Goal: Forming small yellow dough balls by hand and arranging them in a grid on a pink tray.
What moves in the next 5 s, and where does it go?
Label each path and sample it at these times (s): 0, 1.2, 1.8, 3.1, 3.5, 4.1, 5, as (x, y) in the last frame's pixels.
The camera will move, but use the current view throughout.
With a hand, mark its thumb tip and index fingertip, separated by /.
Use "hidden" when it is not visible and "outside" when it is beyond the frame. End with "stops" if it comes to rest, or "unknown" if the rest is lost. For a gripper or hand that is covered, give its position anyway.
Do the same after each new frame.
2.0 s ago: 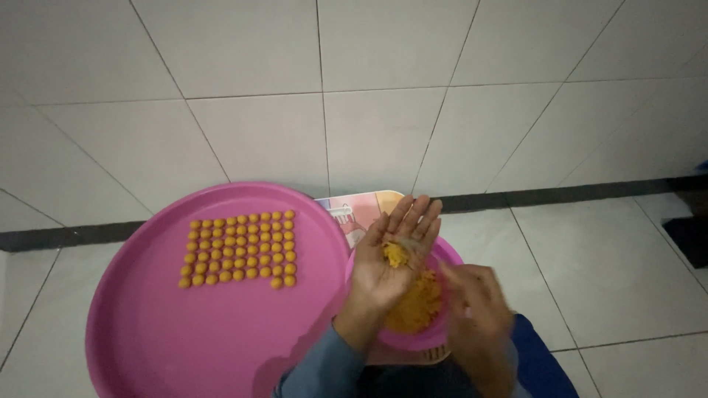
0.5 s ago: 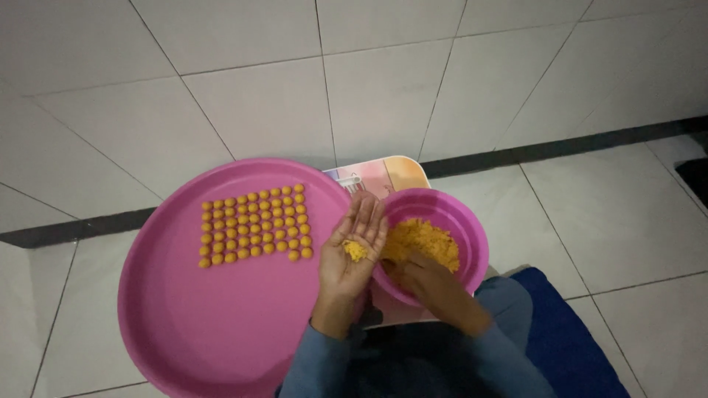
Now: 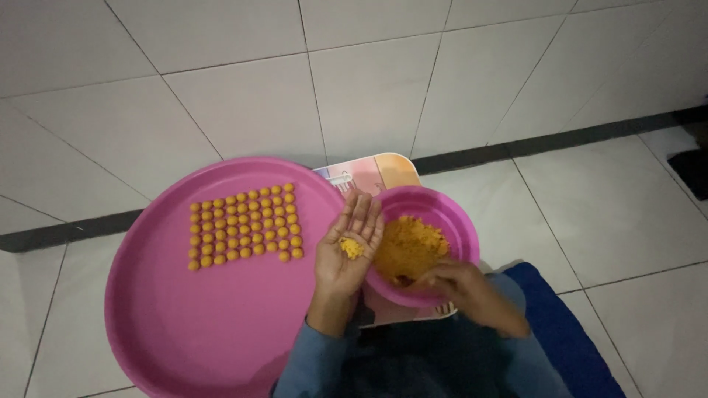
metal spoon: (420, 281) (402, 247) (424, 261) (414, 280) stops
yellow dough ball: (351, 248) (389, 236) (365, 224) (378, 231) (372, 233) (373, 237) (375, 242)
left hand: (344, 213)/(356, 192) (381, 198)/(389, 176) (355, 185)/(362, 161) (360, 196)/(385, 170) (365, 197)/(372, 171) (372, 197)/(390, 177) (364, 202)/(391, 187)
right hand: (427, 283)/(420, 284) (417, 281)/(405, 253) (423, 269)/(416, 247) (388, 239)/(388, 227) (387, 248)/(389, 225) (380, 248)/(378, 238) (381, 258)/(376, 238)

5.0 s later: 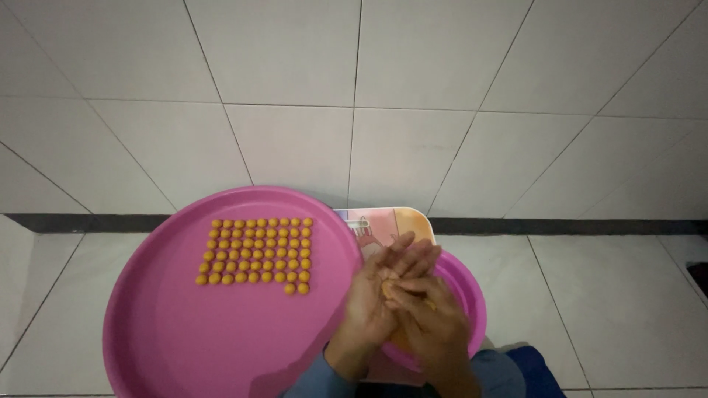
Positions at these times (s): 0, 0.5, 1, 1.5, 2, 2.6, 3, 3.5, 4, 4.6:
yellow dough ball: (388, 289) (394, 290) (378, 283) (364, 278) (382, 272) (379, 274) (378, 283) (384, 285) (393, 292) (390, 288)
left hand: (384, 248)/(411, 239) (384, 250)/(423, 244) (386, 248)/(416, 242) (365, 246)/(379, 227) (376, 231)/(400, 219) (373, 234)/(401, 215) (391, 266)/(399, 218) (388, 243)/(412, 224) (397, 249)/(422, 232) (387, 250)/(420, 237)
right hand: (391, 305)/(391, 284) (398, 297)/(395, 285) (390, 297)/(389, 283) (456, 279)/(450, 267) (436, 304)/(434, 304) (441, 309)/(437, 305) (436, 307)/(432, 296) (456, 294)/(453, 284) (405, 286)/(406, 270) (394, 299)/(400, 281)

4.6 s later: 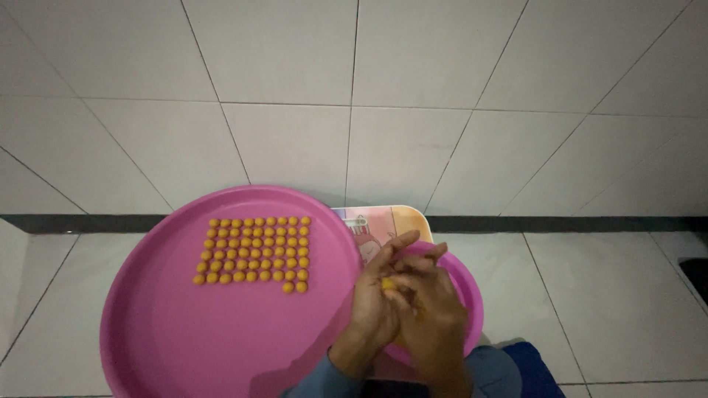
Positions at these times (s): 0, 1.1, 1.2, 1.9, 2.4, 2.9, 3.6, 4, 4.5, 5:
yellow dough ball: (388, 284) (373, 296) (377, 296) (374, 287) (368, 292) (372, 297) (372, 280) (375, 285) stops
left hand: (385, 247)/(417, 233) (370, 246)/(410, 235) (369, 246)/(410, 235) (363, 247)/(413, 234) (363, 246)/(408, 228) (366, 244)/(408, 229) (375, 246)/(388, 218) (380, 247)/(391, 224) (375, 245)/(390, 217) (369, 247)/(394, 221)
right hand: (392, 295)/(399, 277) (377, 303)/(381, 292) (379, 307)/(385, 286) (380, 298)/(382, 282) (376, 302)/(376, 285) (372, 310)/(375, 289) (392, 294)/(393, 266) (377, 295)/(381, 276) (380, 298)/(386, 265) (378, 294)/(380, 273)

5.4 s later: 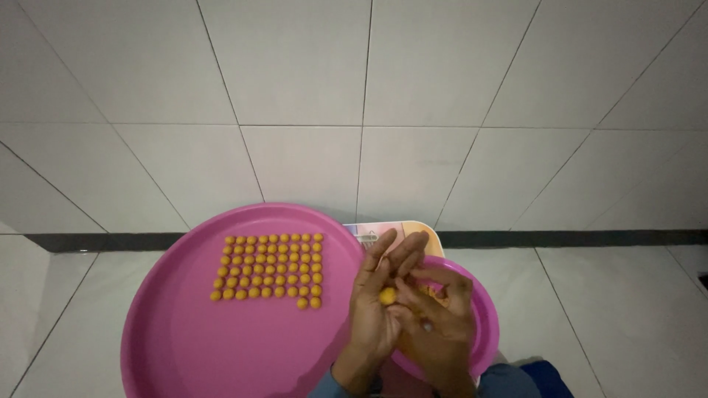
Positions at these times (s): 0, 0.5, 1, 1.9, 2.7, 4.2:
yellow dough ball: (387, 296) (394, 299) (412, 305) (397, 306) (342, 322) (296, 303)
left hand: (380, 258)/(394, 233) (389, 256)/(405, 232) (373, 268)/(392, 238) (371, 264)/(405, 241) (300, 281)/(309, 245) (240, 353)/(234, 338)
right hand: (391, 307)/(402, 278) (426, 295)/(431, 253) (447, 275)/(417, 216) (436, 254)/(413, 211) (372, 289)/(337, 237) (292, 308)/(292, 294)

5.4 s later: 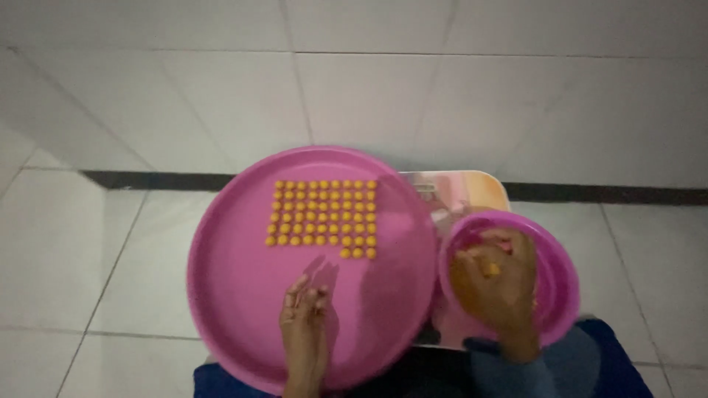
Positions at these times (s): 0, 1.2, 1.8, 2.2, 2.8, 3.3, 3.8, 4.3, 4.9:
metal spoon: hidden (519, 277) (506, 287) (498, 293) (514, 299) (518, 309) (533, 324) (529, 286) (552, 281)
crumbly yellow dough lump: hidden hidden hidden hidden hidden hidden hidden (493, 272) (459, 266)
left hand: (312, 291)/(306, 275) (466, 257)/(472, 233) (464, 250)/(464, 229) (472, 259)/(466, 231) (470, 265)/(469, 229) (471, 260)/(463, 228) (460, 250)/(457, 229) (478, 231)/(509, 221) (451, 224)/(476, 211)
right hand: (466, 258)/(473, 248) (524, 288)/(517, 280) (517, 295)/(504, 284) (495, 304)/(485, 293) (525, 317)/(517, 309) (523, 322)/(514, 318) (539, 328)/(524, 320) (545, 312)/(533, 285) (562, 300)/(554, 281)

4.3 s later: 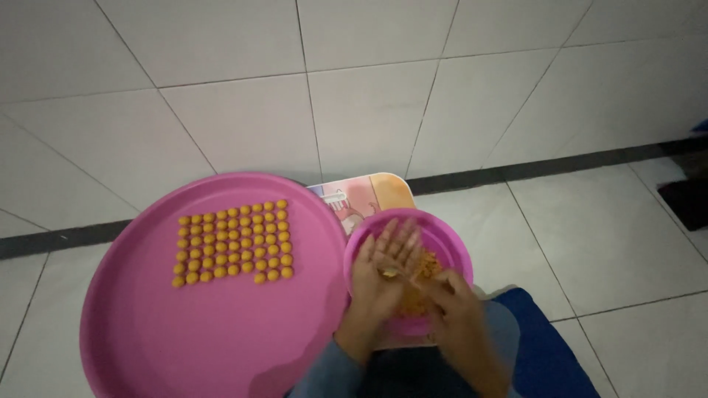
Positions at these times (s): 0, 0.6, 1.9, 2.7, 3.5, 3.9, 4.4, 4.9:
metal spoon: (412, 281) (430, 272) (441, 293) (396, 266) (425, 308) (432, 313) (397, 260) (400, 261)
crumbly yellow dough lump: (389, 272) (353, 274) (360, 276) (372, 269) (355, 276) (356, 276) (375, 263) (370, 261)
left hand: (369, 236)/(397, 221) (339, 235)/(361, 218) (347, 237)/(370, 219) (360, 229)/(388, 214) (342, 240)/(362, 219) (342, 240)/(363, 220) (365, 222)/(388, 206) (359, 219)/(382, 203)
right hand: (431, 302)/(416, 279) (443, 287)/(434, 271) (455, 299)/(441, 291) (421, 289)/(408, 270) (436, 324)/(423, 307) (445, 320)/(432, 310) (419, 284)/(409, 267) (422, 280)/(414, 262)

